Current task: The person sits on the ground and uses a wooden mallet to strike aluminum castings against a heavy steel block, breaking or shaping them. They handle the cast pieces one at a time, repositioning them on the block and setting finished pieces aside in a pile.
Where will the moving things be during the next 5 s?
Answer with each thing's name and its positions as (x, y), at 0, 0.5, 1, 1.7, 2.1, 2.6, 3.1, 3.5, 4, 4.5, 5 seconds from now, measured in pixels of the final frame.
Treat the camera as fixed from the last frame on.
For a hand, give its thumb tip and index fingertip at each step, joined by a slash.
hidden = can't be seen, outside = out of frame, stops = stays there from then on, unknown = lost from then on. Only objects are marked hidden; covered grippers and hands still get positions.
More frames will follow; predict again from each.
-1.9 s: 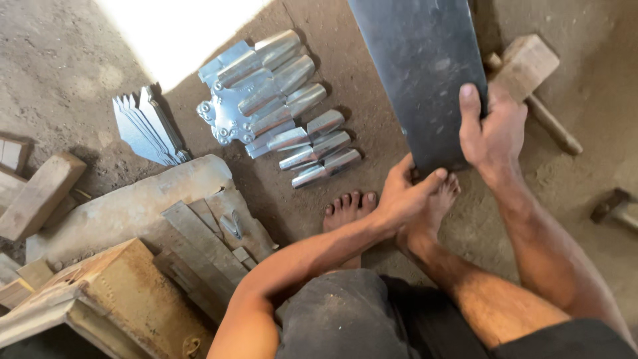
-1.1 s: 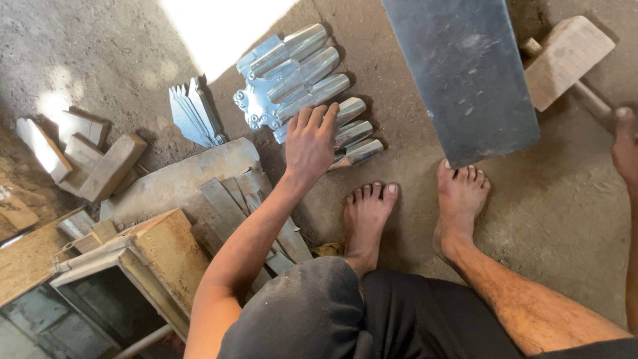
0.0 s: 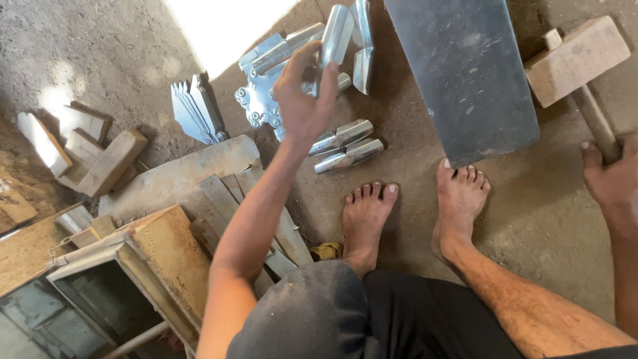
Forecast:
wooden mallet: (580, 76) (585, 74) (582, 76) (580, 77) (579, 77) (574, 79) (553, 79) (565, 82) (574, 85) (588, 72) (564, 40)
shiny notched metal piece: (329, 52) (371, 46) (338, 28) (358, 30) (352, 30) (347, 26) (347, 25) (343, 29) (439, 32) (440, 26) (444, 20)
shiny curved metal shell: (363, 48) (363, 48) (363, 48) (363, 48) (363, 48) (363, 48) outside hidden hidden hidden hidden
left hand: (333, 65)/(323, 44) (379, 59)/(358, 34) (343, 48)/(325, 20) (364, 55)/(347, 26) (349, 53)/(338, 19) (345, 45)/(322, 17) (346, 45)/(319, 11) (354, 66)/(336, 26) (442, 55)/(427, 9) (440, 50)/(424, 13) (412, 35)/(391, 13)
right hand: (589, 148)/(611, 149) (590, 147)/(616, 147) (590, 148)/(613, 144) (471, 170)/(483, 161) (456, 177)/(456, 168) (455, 188)/(451, 172) (452, 201)/(448, 173) (453, 188)/(451, 171) (575, 154)/(599, 148) (597, 157)/(613, 156) (568, 139)/(579, 119)

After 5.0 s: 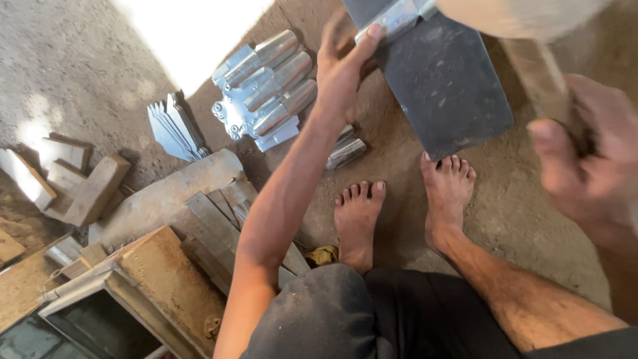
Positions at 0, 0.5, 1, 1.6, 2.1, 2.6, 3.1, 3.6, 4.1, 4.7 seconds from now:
wooden mallet: (523, 25) (493, 21) (566, 5) (568, 40) (466, 28) (483, 37) (472, 37) (451, 42) (459, 43) (487, 45)
shiny notched metal piece: (407, 16) (405, 16) (405, 40) (392, 42) (389, 47) (383, 44) (377, 48) (379, 45) (373, 50) (381, 45)
left hand: (376, 34)/(355, 13) (379, 29)/(385, 36) (386, 78)/(365, 58) (353, 61)/(358, 54) (346, 60)/(354, 52) (340, 61)/(347, 53) (338, 64)/(342, 58) (339, 59)/(346, 50) (337, 63)/(337, 61) (364, 56)/(366, 81)
right hand: (538, 122)/(548, 100) (510, 103)/(523, 78) (596, 105)/(535, 109) (409, 167)/(416, 131) (501, 111)/(515, 91) (514, 120)/(532, 92) (525, 119)/(546, 101) (523, 130)/(537, 103) (514, 128)/(534, 105) (440, 174)/(437, 162)

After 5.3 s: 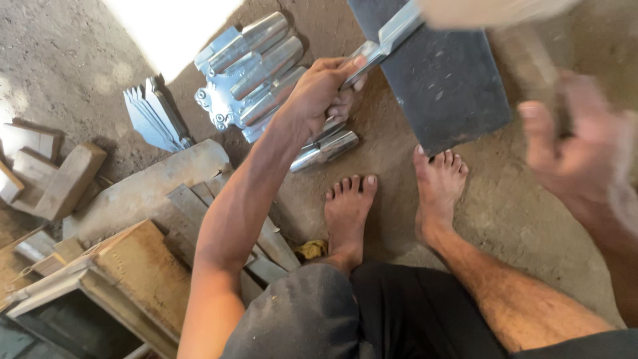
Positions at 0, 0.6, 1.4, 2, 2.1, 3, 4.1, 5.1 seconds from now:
wooden mallet: (510, 16) (573, 55) (540, 49) (510, 77) (521, 80) (561, 98) (511, 84) (563, 75)
shiny notched metal piece: (383, 44) (381, 55) (382, 51) (379, 54) (376, 53) (358, 60) (378, 61) (397, 66)
left hand: (361, 58)/(355, 85) (357, 66)/(351, 93) (358, 61)/(350, 88) (348, 54)/(349, 53) (349, 54)/(350, 49) (340, 52)/(341, 46) (356, 62)/(357, 49) (377, 66)/(377, 36)
right hand: (432, 159)/(427, 144) (540, 122)/(555, 103) (517, 127)/(533, 102) (429, 173)/(426, 160) (430, 172)/(427, 159) (431, 166)/(426, 153) (431, 167)/(425, 149) (425, 161)/(430, 161)

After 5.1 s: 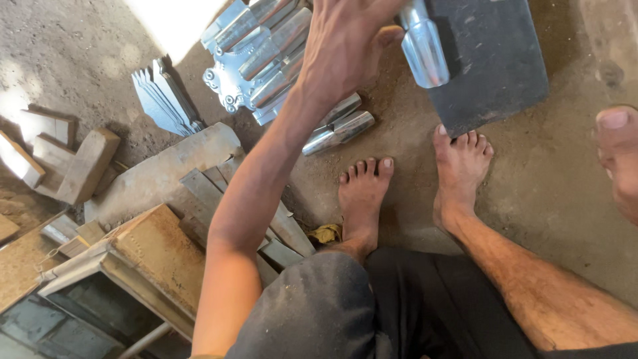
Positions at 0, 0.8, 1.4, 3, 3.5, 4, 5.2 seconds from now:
wooden mallet: (612, 40) (537, 14) outside (593, 30) (637, 29) (576, 6) (584, 10)
shiny notched metal piece: (421, 35) (421, 7) outside hidden hidden outside outside
left hand: (398, 36)/(399, 0) (395, 31)/(404, 10) (370, 21)/outside outside outside outside/(363, 3) outside/(359, 6)
right hand: (446, 141)/(451, 141) (471, 119)/(487, 102) (576, 72)/(612, 40) (545, 46)/(574, 7) (539, 67)/(572, 34) (551, 58)/(584, 33) (554, 46)/(596, 37)

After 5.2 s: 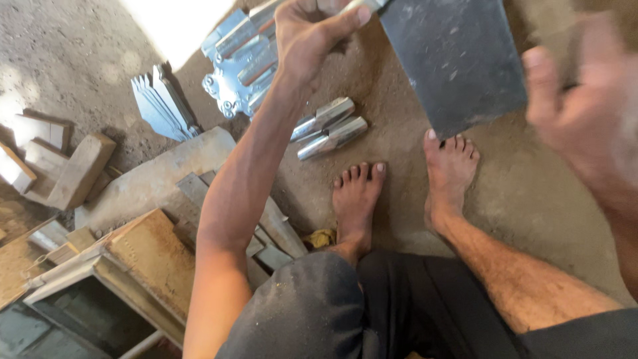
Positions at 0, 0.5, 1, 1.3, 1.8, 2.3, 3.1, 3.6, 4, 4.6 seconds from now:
wooden mallet: (550, 25) (570, 29) (570, 35) (535, 42) (556, 54) (556, 55) outside outside outside outside
shiny notched metal piece: (369, 6) (363, 10) (372, 12) (374, 11) (354, 57) (384, 147) stops
shiny notched metal piece: (322, 119) (322, 119) (322, 119) (322, 119) (322, 119) (321, 120) outside outside outside outside
left hand: (362, 9)/(350, 18) (366, 18)/(356, 6) (363, 26)/(358, 18) (363, 27)/(360, 16) (348, 91)/(338, 76) (335, 133)/(325, 108) outside outside outside outside/(366, 5)
right hand: (527, 56)/(562, 49) (519, 87)/(541, 73) (543, 95)/(553, 101) (554, 96)/(563, 107) (533, 108)/(530, 102) (539, 134)/(524, 135) (588, 95)/(581, 101) (503, 71)/(524, 59) (504, 70)/(518, 62) (530, 64)/(538, 64)

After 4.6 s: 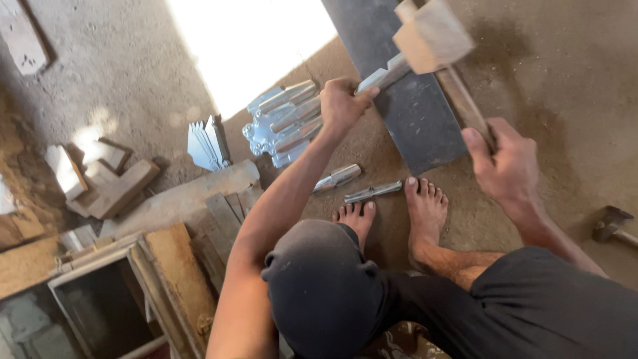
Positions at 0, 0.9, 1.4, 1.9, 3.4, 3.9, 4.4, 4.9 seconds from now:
wooden mallet: (439, 52) (436, 63) (420, 74) (447, 67) (488, 106) (466, 94) (444, 95) (478, 120)
shiny notched metal piece: (385, 76) (393, 98) (391, 100) (390, 100) (391, 111) stops
left hand: (374, 93)/(363, 97) (360, 103)/(363, 99) (359, 101)/(361, 102) (364, 100)/(356, 108) (372, 114)/(365, 131) (371, 117)/(363, 133) (372, 119)/(366, 135) (369, 112)/(361, 124)
right hand: (465, 134)/(473, 136) (455, 127)/(474, 129) (453, 138)/(477, 139) (470, 133)/(493, 138) (483, 145)/(494, 152) (471, 147)/(488, 156) (464, 152)/(485, 160) (467, 146)/(490, 154)

